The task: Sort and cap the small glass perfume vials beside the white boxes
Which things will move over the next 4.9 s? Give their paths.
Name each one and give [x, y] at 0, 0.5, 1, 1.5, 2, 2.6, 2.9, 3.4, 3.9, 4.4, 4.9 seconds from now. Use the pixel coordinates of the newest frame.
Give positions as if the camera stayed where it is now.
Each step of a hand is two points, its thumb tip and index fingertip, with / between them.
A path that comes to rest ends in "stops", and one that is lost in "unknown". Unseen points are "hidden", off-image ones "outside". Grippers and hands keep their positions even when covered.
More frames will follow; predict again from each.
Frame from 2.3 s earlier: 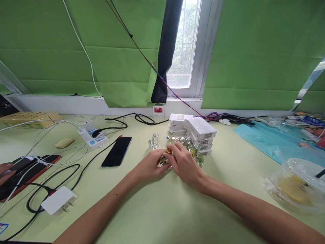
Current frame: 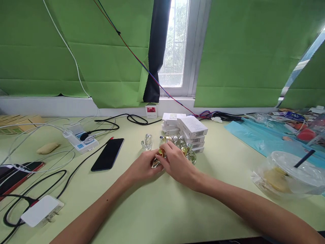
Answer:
gold-capped glass perfume vial: [158, 159] [159, 159] [161, 160] [166, 161] [168, 160] [166, 159] [166, 159] [164, 159] [158, 158] [156, 158] [153, 161]
gold-capped glass perfume vial: [188, 156] [188, 156] [182, 160] [180, 161] [175, 161] [173, 159] [173, 159] [171, 159] [165, 158] [163, 158] [161, 159]
silver-topped glass perfume vial: hidden hidden hidden hidden [182, 161] [180, 160] [180, 158] [177, 159] [172, 158] [170, 157] [168, 157]
left hand: [162, 164]/[158, 165] [167, 167]/[165, 153] [169, 172]/[167, 156] [171, 175]/[167, 162] [173, 174]/[169, 159] [175, 174]/[167, 160] [175, 173]/[167, 161] [172, 173]/[164, 163] [166, 171]/[160, 162] [162, 172]/[158, 161] [149, 173]/[158, 151]
right hand: [160, 155]/[160, 156] [173, 139]/[174, 138] [184, 155]/[185, 153] [181, 156]/[184, 157] [172, 156]/[179, 156] [176, 162]/[176, 151] [181, 167]/[177, 156] [178, 166]/[177, 157] [170, 165]/[167, 151] [168, 165]/[164, 150] [167, 164]/[161, 148]

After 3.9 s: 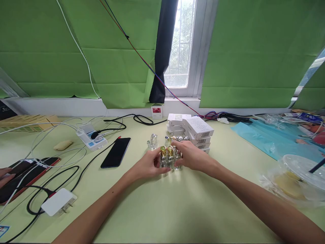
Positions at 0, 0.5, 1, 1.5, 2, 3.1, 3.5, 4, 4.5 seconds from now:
gold-capped glass perfume vial: [164, 157] [162, 157] [159, 160] [158, 160] [157, 160] [158, 160] [158, 161] [161, 161] [162, 162]
gold-capped glass perfume vial: [171, 157] [169, 157] [166, 158] [165, 157] [163, 156] stops
silver-topped glass perfume vial: [177, 157] [175, 157] [173, 156] [171, 154] [169, 152] [165, 150] [160, 149] stops
left hand: [171, 170]/[165, 161] [167, 171]/[164, 160] [155, 172]/[164, 150] [154, 169]/[160, 150] [160, 170]/[162, 143] [163, 171]/[162, 139] [164, 171]/[165, 145] [164, 171]/[160, 152] [167, 171]/[161, 150]
right hand: [175, 165]/[172, 151] [173, 165]/[169, 150] [173, 164]/[166, 147] [169, 164]/[164, 140] [167, 168]/[163, 139] [165, 173]/[160, 138] [165, 173]/[159, 139] [160, 138]/[153, 133] [147, 148]/[144, 144]

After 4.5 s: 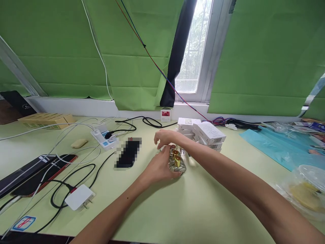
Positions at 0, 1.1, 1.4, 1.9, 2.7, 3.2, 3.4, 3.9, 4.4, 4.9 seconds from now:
gold-capped glass perfume vial: [177, 163] [165, 159] [162, 153] [160, 147] stops
gold-capped glass perfume vial: [175, 157] [165, 154] [161, 148] [160, 143] stops
silver-topped glass perfume vial: [174, 152] [163, 148] [160, 143] [159, 139] [161, 137] stops
clear glass perfume vial: hidden [174, 148] [175, 148] [176, 149] [176, 150] [177, 150] [177, 150] [178, 150] [177, 154] [178, 156]
left hand: [180, 173]/[174, 152] [167, 167]/[163, 151] [165, 159]/[160, 146] [163, 154]/[159, 136] [164, 149]/[156, 131] [171, 153]/[167, 160] [176, 157]/[173, 156] [179, 158]/[172, 159] [176, 161]/[173, 158] [175, 163]/[177, 155]
right hand: [159, 149]/[156, 145] [170, 146]/[167, 147] [171, 147]/[169, 148] [171, 148]/[168, 144] [169, 150]/[165, 139] [172, 146]/[165, 133] [176, 141]/[172, 135] [177, 142]/[174, 143] [177, 148]/[178, 151] [180, 150]/[185, 152]

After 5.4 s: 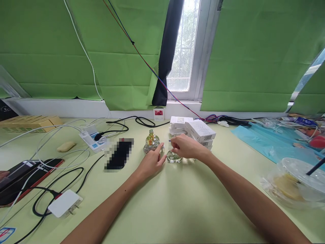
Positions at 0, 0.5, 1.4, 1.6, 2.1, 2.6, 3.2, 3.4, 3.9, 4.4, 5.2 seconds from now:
left hand: [166, 156]/[164, 143] [163, 151]/[165, 148] [165, 150]/[165, 145] [166, 152]/[166, 147] [172, 157]/[169, 150] [172, 158]/[170, 154] stops
right hand: [174, 150]/[178, 150] [173, 150]/[178, 151] [165, 147]/[172, 152] [165, 150]/[172, 154] [171, 142]/[180, 148] [174, 146]/[175, 150] [173, 146]/[177, 150] [173, 146]/[178, 151] [175, 149]/[177, 152] stops

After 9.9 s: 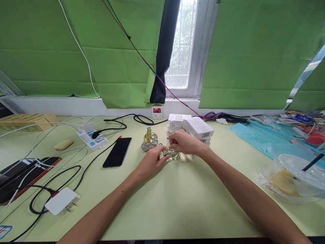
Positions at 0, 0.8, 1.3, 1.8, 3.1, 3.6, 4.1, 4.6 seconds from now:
right hand: [171, 146]/[176, 148] [171, 147]/[175, 149] [173, 148]/[171, 147] [173, 145]/[172, 149] [173, 147]/[174, 149] [174, 146]/[170, 144] [174, 146]/[173, 148] [173, 147]/[174, 148]

